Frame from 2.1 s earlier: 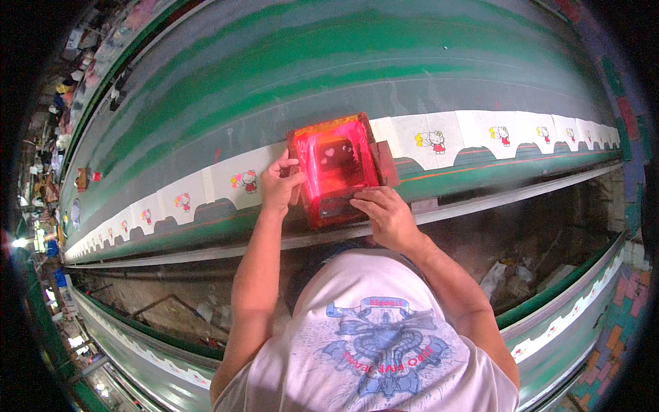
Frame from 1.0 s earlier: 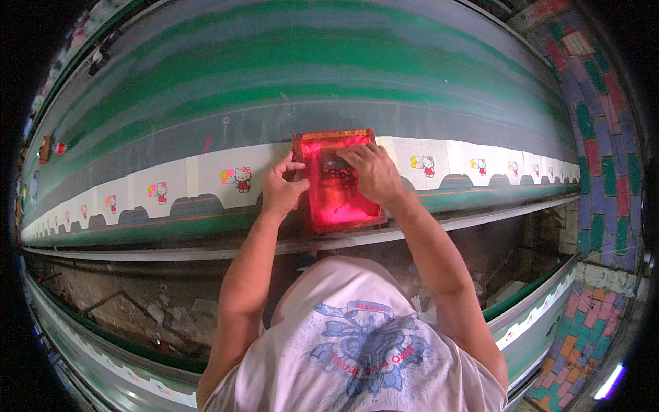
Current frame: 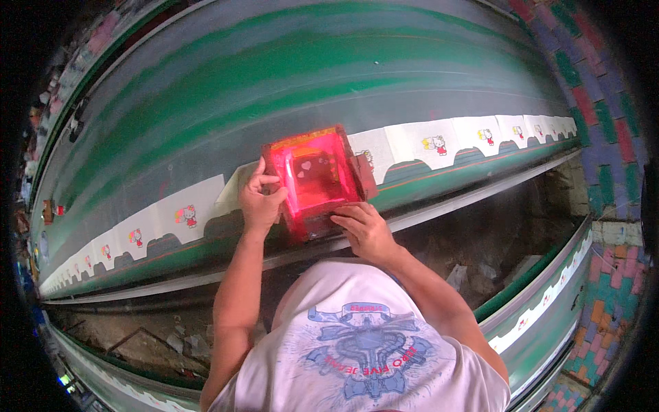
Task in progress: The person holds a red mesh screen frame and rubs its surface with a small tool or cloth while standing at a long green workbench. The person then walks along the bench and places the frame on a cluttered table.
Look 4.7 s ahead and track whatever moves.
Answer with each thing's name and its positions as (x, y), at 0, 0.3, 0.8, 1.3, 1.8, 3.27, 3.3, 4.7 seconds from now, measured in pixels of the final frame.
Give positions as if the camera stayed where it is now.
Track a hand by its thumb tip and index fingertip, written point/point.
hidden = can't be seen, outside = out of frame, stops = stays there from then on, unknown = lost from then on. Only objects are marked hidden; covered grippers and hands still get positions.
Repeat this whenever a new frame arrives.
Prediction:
red mesh screen printing frame: (316, 182) (353, 175) (356, 174) (353, 175) (358, 177) (428, 159) stops
small dark squeegee: (325, 221) (365, 212) (366, 208) (365, 204) (355, 161) (444, 189) (444, 187) (436, 170)
left hand: (283, 188)/(276, 182) (317, 179)/(309, 173) (318, 182)/(309, 172) (322, 179)/(314, 172) (327, 176)/(321, 173) (390, 163)/(384, 155) (391, 163)/(384, 155) (402, 159)/(396, 156)
right hand: (347, 231)/(334, 217) (390, 221)/(378, 206) (395, 216)/(381, 203) (383, 205)/(368, 193) (374, 166)/(354, 152) (462, 195)/(457, 183) (462, 195)/(457, 183) (448, 175)/(436, 161)

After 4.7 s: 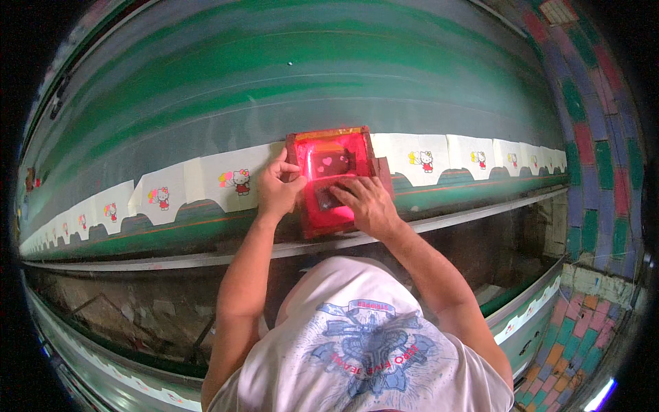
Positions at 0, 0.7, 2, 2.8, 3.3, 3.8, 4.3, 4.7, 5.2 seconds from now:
red mesh screen printing frame: (334, 180) (353, 172) (405, 170) (412, 172) (416, 170) (450, 165) (469, 165) (468, 164) (460, 166)
small dark squeegee: (334, 197) (360, 211) (423, 197) (418, 162) (422, 206) (456, 200) (481, 194) (483, 193) (475, 167)
left hand: (301, 177)/(296, 173) (318, 171)/(311, 163) (379, 167)/(373, 160) (387, 169)/(380, 161) (385, 165)/(378, 159) (423, 161)/(420, 153) (441, 161)/(437, 152) stops
right hand: (350, 204)/(334, 186) (381, 221)/(375, 207) (434, 200)/(428, 191) (429, 170)/(418, 154) (434, 215)/(424, 199) (467, 211)/(467, 197) (489, 205)/(491, 193) (489, 203)/(488, 191) (483, 171)/(477, 160)

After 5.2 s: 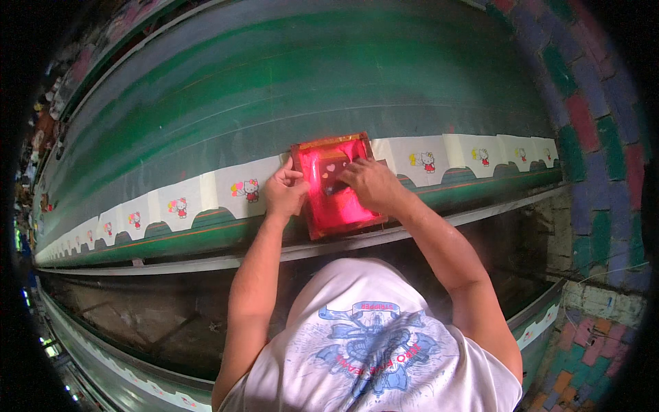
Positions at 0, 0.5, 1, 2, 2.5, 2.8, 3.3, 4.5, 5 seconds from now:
red mesh screen printing frame: (338, 184) (337, 186) (335, 185) (410, 172) (412, 170) (406, 174) (410, 176) (452, 165) (470, 164)
small dark squeegee: (340, 184) (333, 173) (340, 221) (424, 206) (427, 204) (422, 195) (416, 160) (461, 195) (481, 193)
left hand: (306, 184)/(299, 176) (306, 184)/(300, 180) (306, 184)/(299, 179) (376, 171)/(370, 162) (375, 173)/(369, 165) (379, 174)/(372, 166) (384, 175)/(377, 169) (426, 166)/(421, 158) (441, 164)/(437, 155)
right hand: (355, 188)/(342, 175) (350, 180)/(336, 164) (358, 230)/(344, 213) (443, 217)/(437, 204) (440, 211)/(433, 197) (437, 195)/(427, 185) (432, 166)/(418, 152) (472, 205)/(471, 192) (492, 201)/(492, 191)

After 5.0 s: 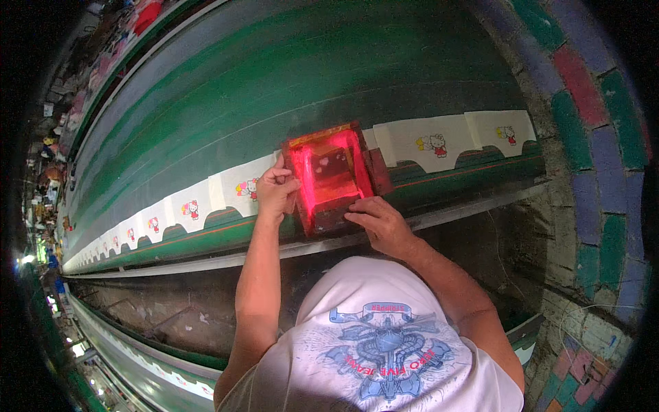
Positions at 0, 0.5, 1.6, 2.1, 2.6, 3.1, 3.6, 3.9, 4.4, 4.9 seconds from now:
red mesh screen printing frame: (331, 177) (332, 179) (339, 179) (350, 171) (423, 158) (425, 156) (416, 158) (416, 158) (424, 160) (431, 160)
small dark squeegee: (335, 217) (333, 219) (340, 210) (355, 210) (431, 192) (439, 188) (436, 181) (432, 186) (424, 131) (436, 189)
left hand: (298, 182)/(290, 172) (301, 183)/(293, 174) (310, 179)/(302, 174) (319, 173)/(310, 164) (386, 159)/(378, 149) (381, 161)/(373, 150) (387, 157)/(377, 147) (386, 159)/(376, 149) (395, 160)/(386, 151) (400, 160)/(391, 154)
right hand: (366, 225)/(350, 215) (352, 223)/(340, 209) (359, 215)/(340, 199) (379, 219)/(369, 205) (453, 199)/(445, 188) (459, 192)/(453, 184) (457, 189)/(449, 174) (450, 188)/(439, 176) (444, 135)/(427, 124) (457, 196)/(441, 182)

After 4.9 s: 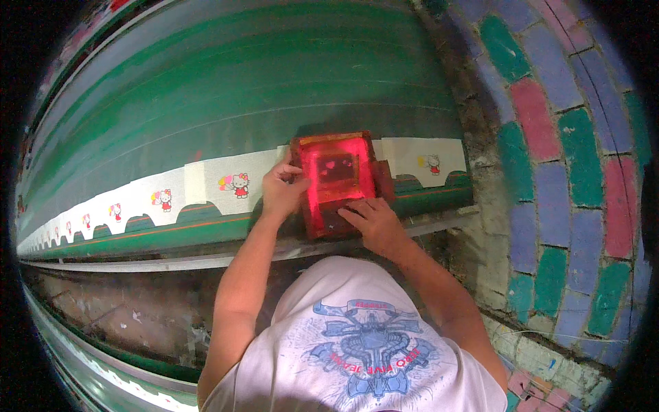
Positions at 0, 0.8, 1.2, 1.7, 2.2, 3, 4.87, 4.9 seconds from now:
red mesh screen printing frame: (338, 184) (391, 174) (424, 174) (418, 174) (419, 174) (416, 173) (176, 310) (170, 309)
small dark squeegee: (338, 215) (395, 207) (431, 204) (431, 203) (424, 159) (425, 203) (213, 310) (205, 309)
left hand: (308, 182)/(299, 174) (360, 172)/(354, 164) (395, 170)/(389, 162) (394, 171)/(389, 161) (394, 169)/(387, 162) (392, 168)/(385, 161) (183, 347)/(180, 357) (177, 345)/(175, 355)
right hand: (361, 224)/(343, 209) (413, 218)/(408, 207) (446, 213)/(444, 202) (441, 212)/(435, 200) (439, 163)/(428, 149) (437, 215)/(429, 202) (184, 250)/(183, 246) (177, 251)/(176, 246)

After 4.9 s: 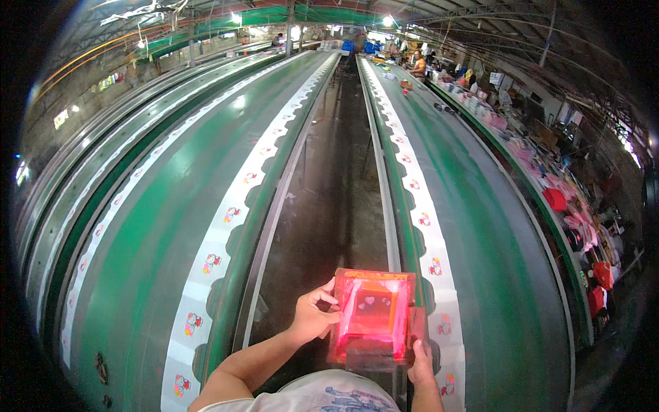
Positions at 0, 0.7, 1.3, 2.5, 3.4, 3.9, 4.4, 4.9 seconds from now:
red mesh screen printing frame: (373, 316) (364, 202) (352, 135) (332, 86) (334, 73) (334, 69) (337, 64) (337, 61)
small dark squeegee: (370, 353) (366, 230) (355, 149) (338, 92) (339, 78) (339, 73) (341, 67) (341, 64)
left hand: (344, 313)/(335, 305) (334, 189)/(331, 187) (333, 128)/(339, 132) (321, 85)/(324, 86) (325, 70)/(327, 72) (326, 68)/(328, 69) (330, 62)/(330, 63) (331, 60)/(332, 61)
right hand: (418, 338)/(411, 330) (401, 208)/(390, 206) (381, 142)/(373, 144) (364, 89)/(364, 90) (363, 77)/(362, 78) (361, 73)/(360, 73) (369, 72)/(369, 73) (357, 62)/(357, 62)

